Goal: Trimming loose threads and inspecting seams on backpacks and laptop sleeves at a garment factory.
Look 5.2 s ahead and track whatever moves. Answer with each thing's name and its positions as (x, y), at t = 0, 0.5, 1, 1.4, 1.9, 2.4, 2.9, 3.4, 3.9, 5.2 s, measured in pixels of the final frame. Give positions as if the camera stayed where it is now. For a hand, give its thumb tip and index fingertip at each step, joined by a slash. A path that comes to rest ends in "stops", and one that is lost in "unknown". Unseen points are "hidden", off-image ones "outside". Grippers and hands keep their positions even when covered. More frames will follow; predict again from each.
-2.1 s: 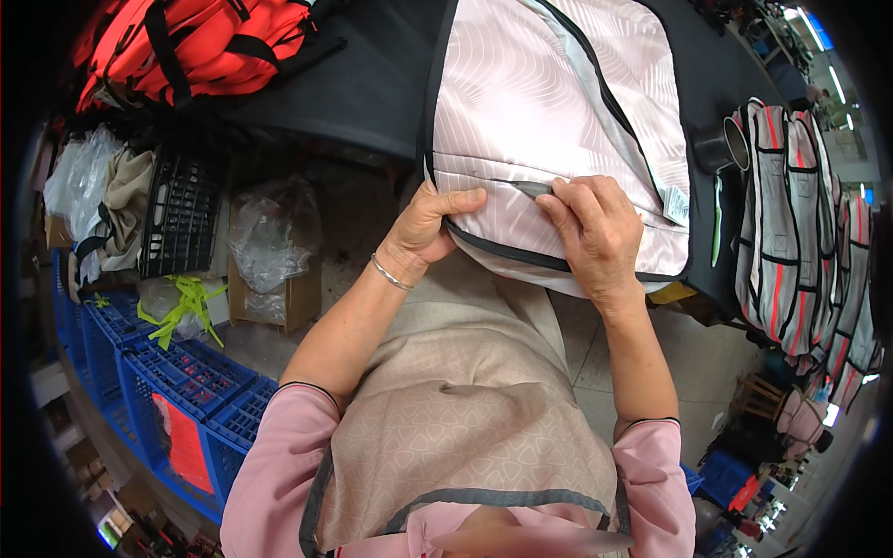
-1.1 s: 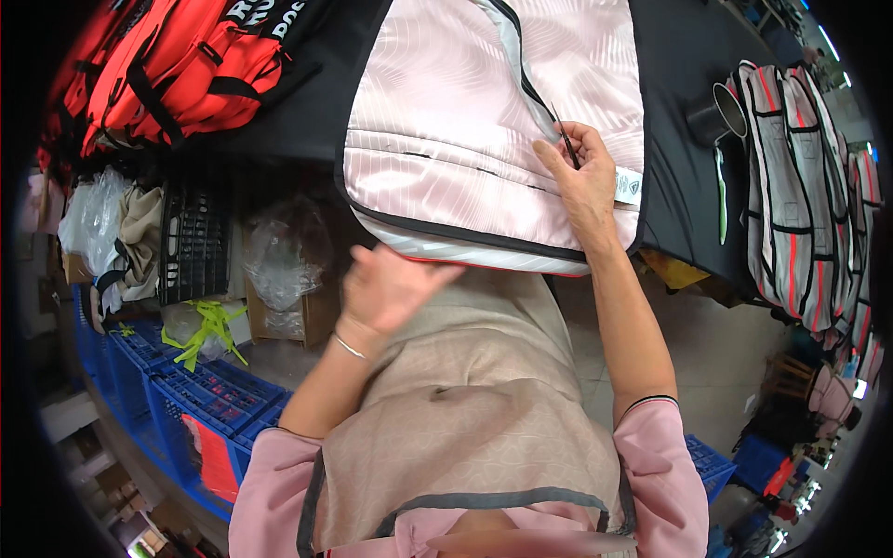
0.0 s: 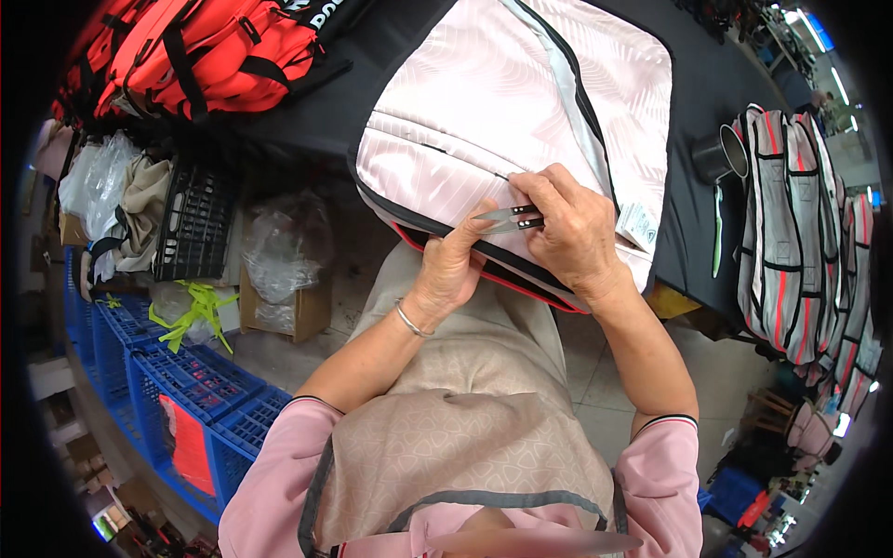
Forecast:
pink patterned laptop sleeve: (519, 137) (513, 139) (507, 144) (507, 148) (507, 152) (509, 154) (508, 156) (503, 153) (507, 150) (513, 149)
thread snips with orange cord: (516, 218) (577, 176) (533, 167) (525, 167) (521, 171) (525, 168) (520, 166) (547, 161) (509, 182) (554, 179)
left hand: (481, 214)/(490, 197) (486, 209)/(489, 187) (471, 198)/(486, 179) unknown
right hand: (536, 202)/(519, 182) (556, 184)/(553, 158) (532, 184)/(538, 160) (528, 182)/(537, 161) (521, 188)/(520, 165) (531, 183)/(533, 159) (522, 185)/(520, 157) (533, 176)/(548, 157) (512, 199)/(526, 179) (543, 183)/(562, 166)

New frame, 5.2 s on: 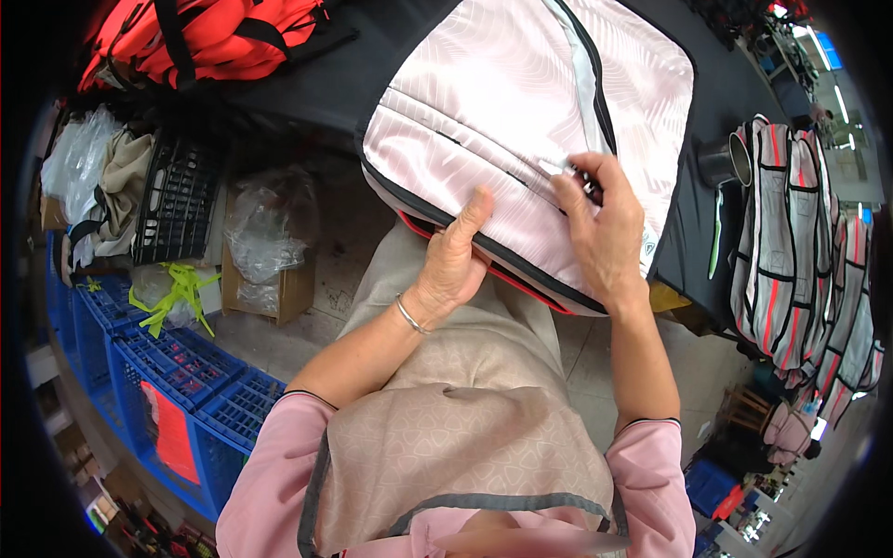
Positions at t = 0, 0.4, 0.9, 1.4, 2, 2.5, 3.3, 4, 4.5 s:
thread snips with orange cord: (572, 173) (554, 193) (597, 184) (576, 221) (572, 224) (572, 227) (576, 197) (602, 244) (603, 242)
left hand: (482, 187)/(504, 175) (478, 184)/(499, 174) (523, 220)/(521, 203) (525, 220)/(534, 202) (523, 223)/(529, 204) (522, 225)/(524, 204) (544, 256)/(537, 231) (549, 241)/(560, 229) (545, 239)/(556, 230)
right hand: (561, 176)/(580, 160) (554, 201)/(568, 188) (589, 179)/(580, 180) (569, 234)/(592, 225) (566, 236)/(585, 230) (572, 235)/(587, 230) (572, 203)/(585, 187) (592, 255)/(611, 240) (595, 251)/(609, 244)

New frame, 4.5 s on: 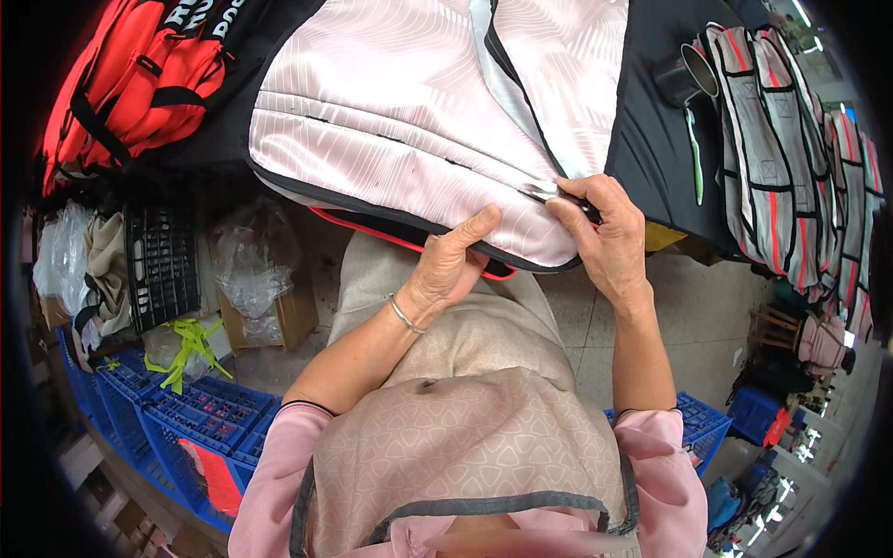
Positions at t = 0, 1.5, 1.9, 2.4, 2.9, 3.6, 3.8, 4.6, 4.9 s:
pink patterned laptop sleeve: (446, 106) (445, 99) (447, 92) (447, 100) (463, 104) (452, 104) (446, 100) (448, 130) (458, 113)
thread snips with orange cord: (557, 193) (508, 122) (618, 141) (559, 146) (570, 146) (579, 136) (577, 132) (601, 154) (657, 87)
left hand: (491, 206)/(506, 193) (432, 182)/(462, 170) (446, 191)/(456, 175) (446, 202)/(450, 186) (326, 113)/(294, 66) (321, 172)/(334, 138) (244, 120)/(195, 96) (273, 200)/(250, 165) (230, 196)/(227, 172)
right hand: (550, 204)/(564, 193) (494, 138)/(517, 110) (588, 137)/(601, 133) (562, 151)/(562, 131) (561, 147)/(565, 131) (553, 131)/(560, 130) (550, 128)/(558, 126) (571, 163)/(572, 151) (634, 81)/(635, 78)

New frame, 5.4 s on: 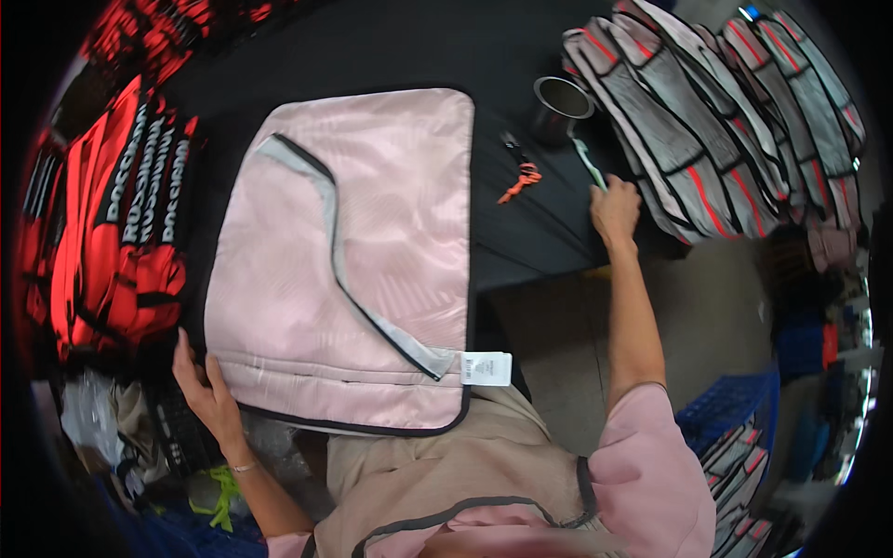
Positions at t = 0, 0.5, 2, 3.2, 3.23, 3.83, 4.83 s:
pink patterned laptop sleeve: (345, 262) (345, 262) (362, 253) (342, 260) (341, 261) (355, 260) (362, 259)
green and white toothbrush: (590, 166) (613, 124) (592, 110) (274, 169) (274, 170) (358, 212) (373, 250)
left hand: (205, 357)/(181, 334) (287, 167)/(312, 132) (277, 183)/(253, 170) (293, 198)/(281, 185) (292, 199)/(280, 185) (287, 203)/(272, 189) (336, 229)/(341, 235)
right hand: (596, 190)/(612, 178) (629, 150)/(634, 144) (610, 109)/(613, 110) (324, 162)/(324, 160) (324, 163)/(325, 161) (393, 223)/(399, 220) (412, 283)/(412, 274)

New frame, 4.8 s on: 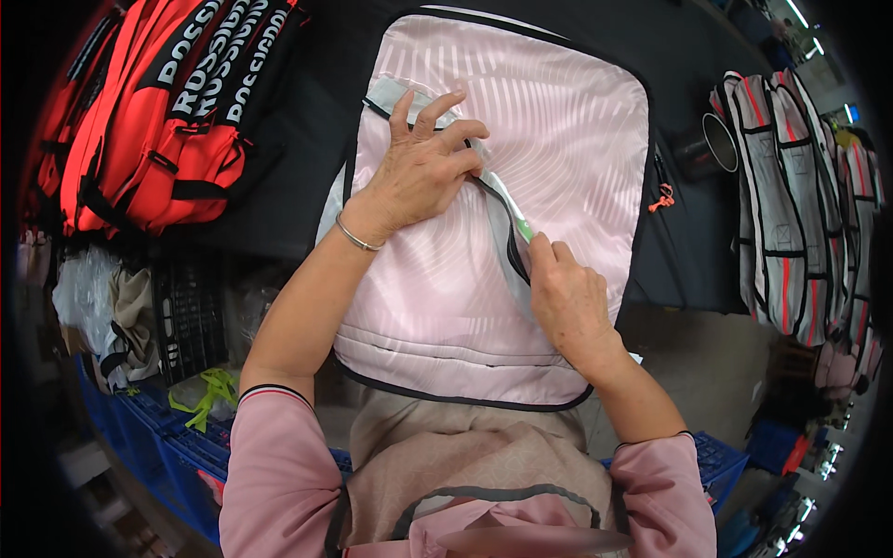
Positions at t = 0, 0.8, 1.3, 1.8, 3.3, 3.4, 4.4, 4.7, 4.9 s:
pink patterned laptop sleeve: (495, 216) (489, 227) (484, 246) (480, 254) (486, 220) (486, 220) (401, 234) (505, 65) (463, 153)
green and white toothbrush: (513, 212) (523, 273) (538, 318) (579, 331) (656, 261) (679, 229) (770, 241) (774, 252) (752, 239)
left hand: (464, 167)/(470, 177) (452, 219)/(478, 221) (446, 245)/(457, 246) (462, 309)/(477, 304) (301, 318)/(291, 293) (284, 343)/(261, 318) (173, 284)/(123, 233) (590, 287)/(617, 284) (520, 310)/(531, 301)
right hand: (538, 260)/(541, 250) (554, 337)/(547, 304) (575, 364)/(569, 335) (620, 358)/(610, 336) (654, 288)/(666, 273) (664, 257)/(678, 246) (748, 248)/(743, 244) (748, 257)/(743, 258) (725, 252)/(719, 253)

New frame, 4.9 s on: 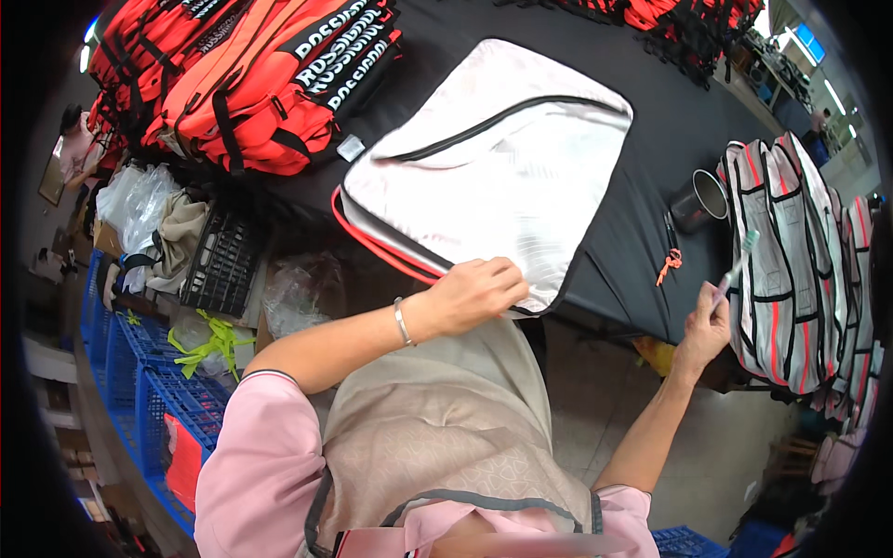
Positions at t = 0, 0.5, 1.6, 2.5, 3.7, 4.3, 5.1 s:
pink patterned laptop sleeve: (491, 179) (482, 195) (490, 225) (491, 269) (481, 278) (469, 277) (463, 273)
green and white toothbrush: (733, 272) (649, 187) (673, 47) (428, 207) (433, 224) (449, 233) (452, 243)
left hand: (508, 295)/(518, 288) (472, 315)/(496, 304) (394, 271)/(360, 227) (392, 198)/(385, 160) (405, 266)/(404, 249) (389, 267)/(387, 255) (386, 270)/(389, 258)
right hand: (706, 285)/(701, 288) (643, 206)/(649, 201) (669, 69)/(667, 51) (468, 256)/(443, 214) (485, 249)/(454, 222) (511, 245)/(463, 225) (513, 243)/(468, 230)

